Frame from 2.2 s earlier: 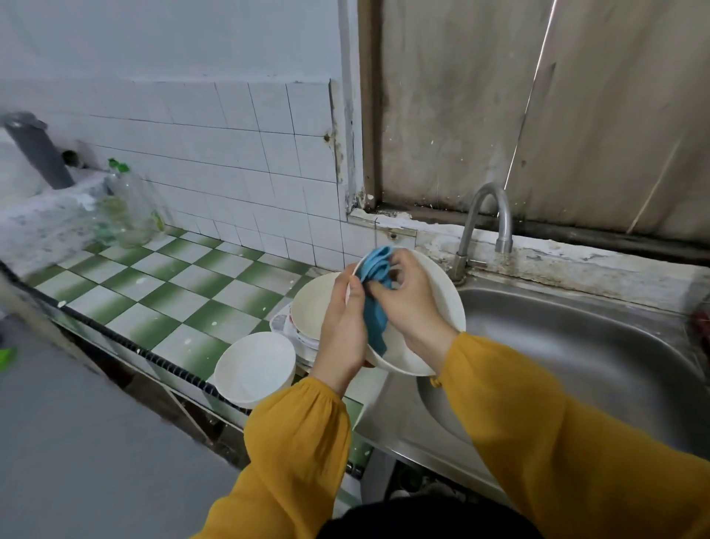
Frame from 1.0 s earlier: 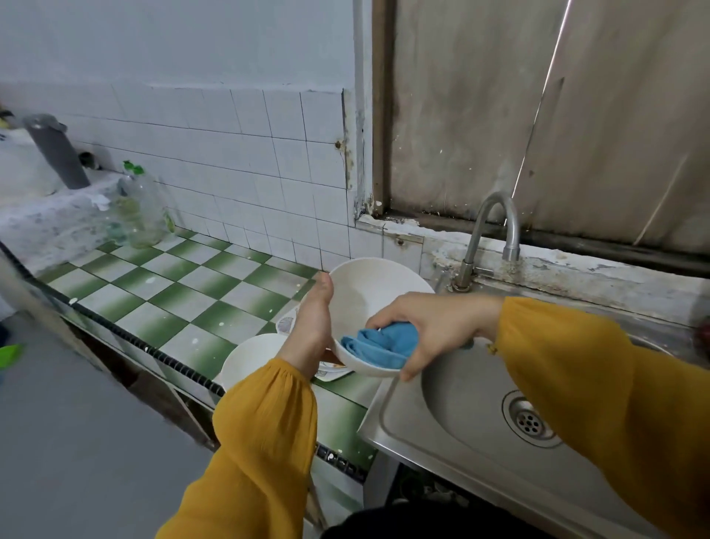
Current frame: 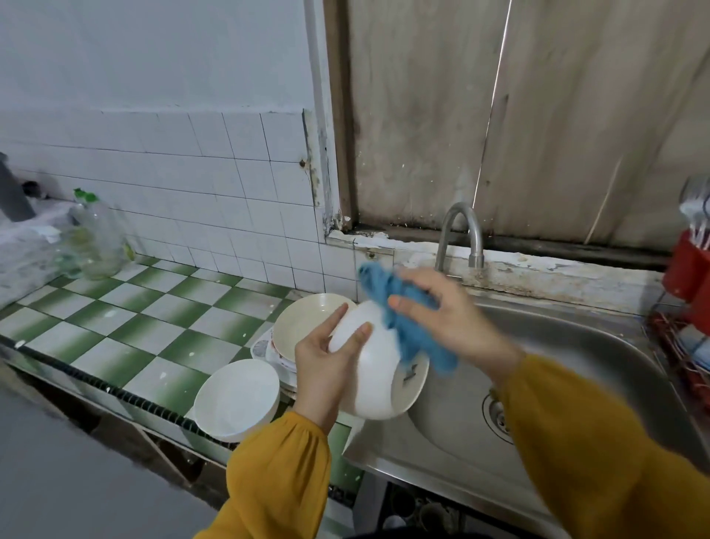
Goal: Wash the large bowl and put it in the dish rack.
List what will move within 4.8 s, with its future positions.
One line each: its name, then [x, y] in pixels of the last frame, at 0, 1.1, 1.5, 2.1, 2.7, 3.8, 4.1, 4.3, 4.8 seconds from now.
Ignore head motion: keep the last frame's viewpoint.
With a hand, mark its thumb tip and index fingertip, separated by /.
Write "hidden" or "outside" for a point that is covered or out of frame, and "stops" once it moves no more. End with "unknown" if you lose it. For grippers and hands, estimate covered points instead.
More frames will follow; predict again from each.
large white bowl: [377, 362] [371, 284] [380, 312] [344, 298] [362, 278] [355, 318] [397, 319] [394, 311] [382, 334]
blue cloth: [407, 317] [427, 310] [400, 260] [375, 295] [425, 308] [385, 290] [468, 340] [470, 297] [412, 300]
left hand: [370, 327]/[353, 302] [316, 280]/[317, 267] [346, 284]/[343, 263] [299, 280]/[298, 267] [314, 289]/[326, 274] [334, 266]/[337, 259] [321, 276]/[345, 304] [311, 266]/[343, 307] [318, 286]/[329, 273]
right hand: [386, 303]/[382, 285] [438, 294]/[443, 271] [389, 232]/[382, 228] [374, 277]/[381, 227] [435, 287]/[448, 253] [377, 260]/[360, 231] [423, 255]/[420, 275] [447, 242]/[431, 263] [394, 240]/[392, 268]

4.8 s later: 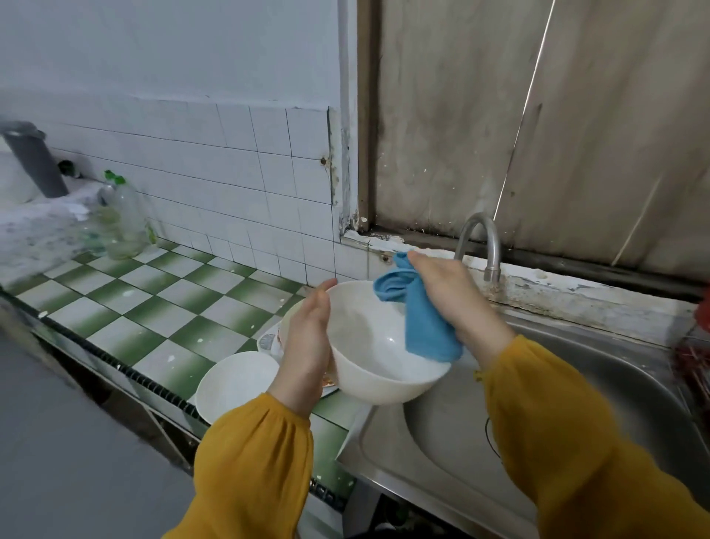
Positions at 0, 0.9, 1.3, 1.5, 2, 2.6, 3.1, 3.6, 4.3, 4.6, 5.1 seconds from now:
large white bowl: [385, 343] [384, 355] [467, 369] [520, 371] outside hidden hidden hidden hidden hidden hidden
blue cloth: [419, 311] [381, 371] [498, 382] [647, 341] outside hidden hidden hidden hidden hidden hidden
left hand: [324, 288]/[337, 276] [338, 296]/[356, 280] [406, 310]/[428, 301] [439, 322]/[459, 312] [668, 336]/outside outside unknown
right hand: [407, 248]/[402, 276] [390, 376]/[366, 349] [520, 385]/[471, 372] [670, 331]/[624, 293] outside unknown

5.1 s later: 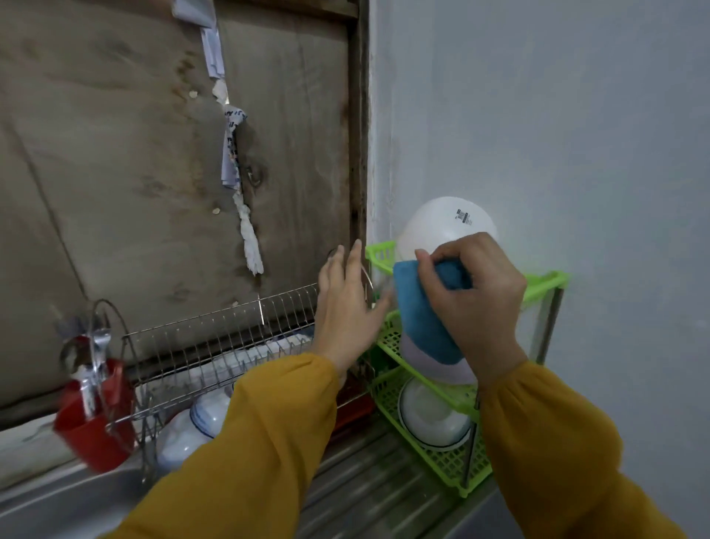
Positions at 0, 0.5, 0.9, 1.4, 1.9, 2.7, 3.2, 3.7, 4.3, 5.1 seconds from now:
blue cloth: [427, 310] outside outside hidden hidden hidden outside outside outside outside
left hand: [391, 283]/[354, 235] [50, 532]/[42, 469] outside unknown
right hand: [430, 245]/[438, 260] [79, 456]/[101, 467] outside unknown

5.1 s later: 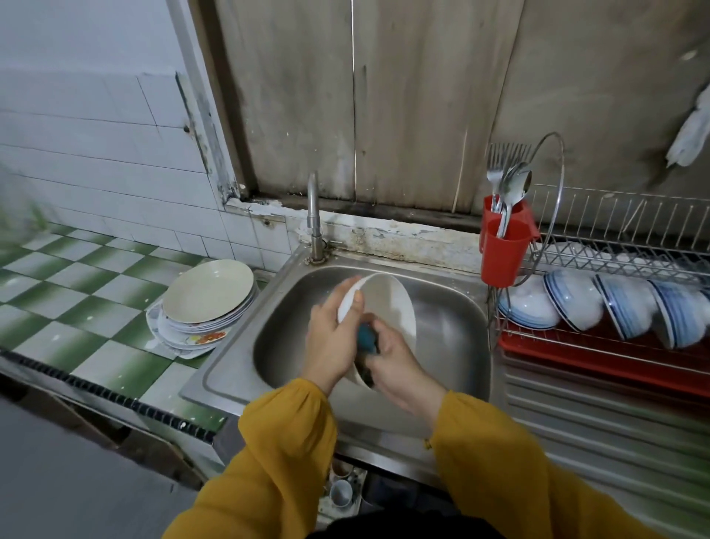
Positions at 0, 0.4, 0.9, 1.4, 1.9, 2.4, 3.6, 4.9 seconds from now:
large white bowl: [378, 325] [367, 316] [375, 313] [377, 312] [359, 310] [350, 311] [363, 331] [345, 300]
blue cloth: [366, 338] [365, 342] [355, 343] [348, 299] [334, 308] [344, 347] [341, 296] [326, 335]
left hand: [359, 290]/[364, 278] [328, 272]/[345, 269] [326, 272]/[345, 271] [316, 273]/[339, 279] [322, 249]/[339, 252] [305, 252]/[331, 262] [317, 273]/[339, 277] [296, 248]/[315, 251]
right hand: [346, 349]/[344, 322] [378, 351]/[345, 339] [354, 353]/[330, 332] [337, 288]/[345, 263] [341, 319]/[312, 293] [358, 350]/[324, 347] [336, 280]/[338, 273] [327, 347]/[310, 322]

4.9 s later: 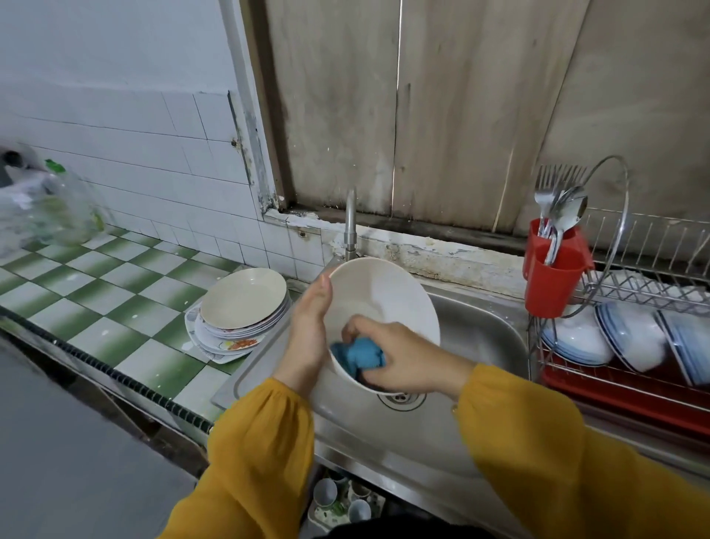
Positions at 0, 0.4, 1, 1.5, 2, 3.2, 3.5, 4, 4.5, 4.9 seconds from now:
large white bowl: [382, 323] [352, 322] [365, 354] [396, 342] [368, 324] [368, 354] [378, 351] [377, 323] [377, 324] [378, 288]
blue cloth: [358, 357] [363, 352] [352, 291] [367, 314] [342, 350] [405, 326] [409, 297] [413, 291] [397, 289] [423, 312]
left hand: [335, 268]/[352, 269] [307, 265]/[335, 265] [320, 273]/[348, 286] [339, 284]/[363, 291] [313, 272]/[341, 279] [352, 288]/[342, 256] [393, 351]/[358, 278] [363, 295]/[359, 280] [355, 287]/[356, 277] [324, 256]/[334, 261]
right hand: [359, 369]/[343, 341] [370, 355]/[357, 335] [369, 300]/[353, 311] [370, 301]/[368, 282] [333, 367]/[313, 341] [414, 368]/[388, 339] [416, 333]/[394, 295] [402, 260]/[401, 265] [382, 275]/[387, 266] [412, 310]/[423, 281]

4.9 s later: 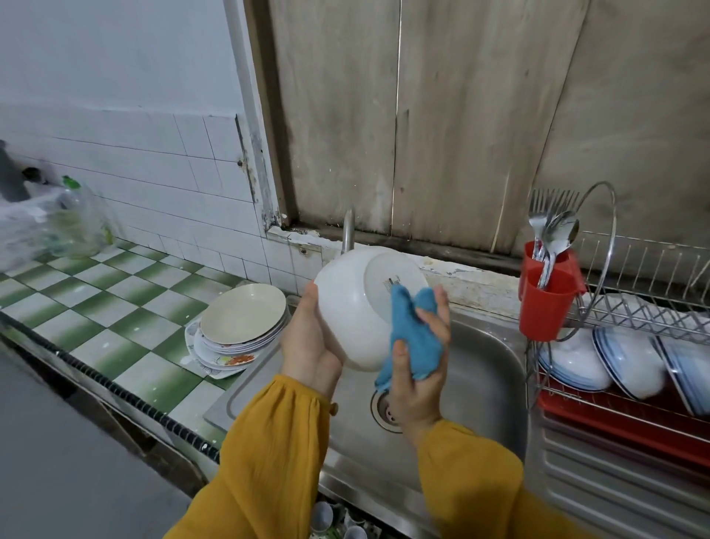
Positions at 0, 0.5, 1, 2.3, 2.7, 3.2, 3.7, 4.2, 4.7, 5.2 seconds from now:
large white bowl: [371, 308] [351, 300] [365, 297] [364, 327] [361, 324] [365, 284] [392, 304] [395, 353] stops
blue cloth: [412, 333] [389, 295] [365, 348] [381, 273] [367, 288] [420, 328] [464, 258] [385, 323] [373, 325] [356, 362]
left hand: [317, 275]/[329, 280] [303, 270]/[312, 270] [314, 282]/[350, 284] [349, 286]/[350, 274] [343, 283]/[344, 271] [307, 276]/[328, 263] [320, 285]/[352, 316] [341, 296]/[367, 297] [336, 298]/[355, 288] [329, 306]/[351, 294]
right hand: [400, 331]/[412, 303] [381, 299]/[385, 259] [352, 360]/[360, 321] [375, 269]/[366, 258] [363, 290]/[367, 265] [433, 313]/[425, 299] [471, 243]/[451, 241] [370, 291]/[371, 284] [404, 327]/[370, 313] [361, 373]/[339, 349]

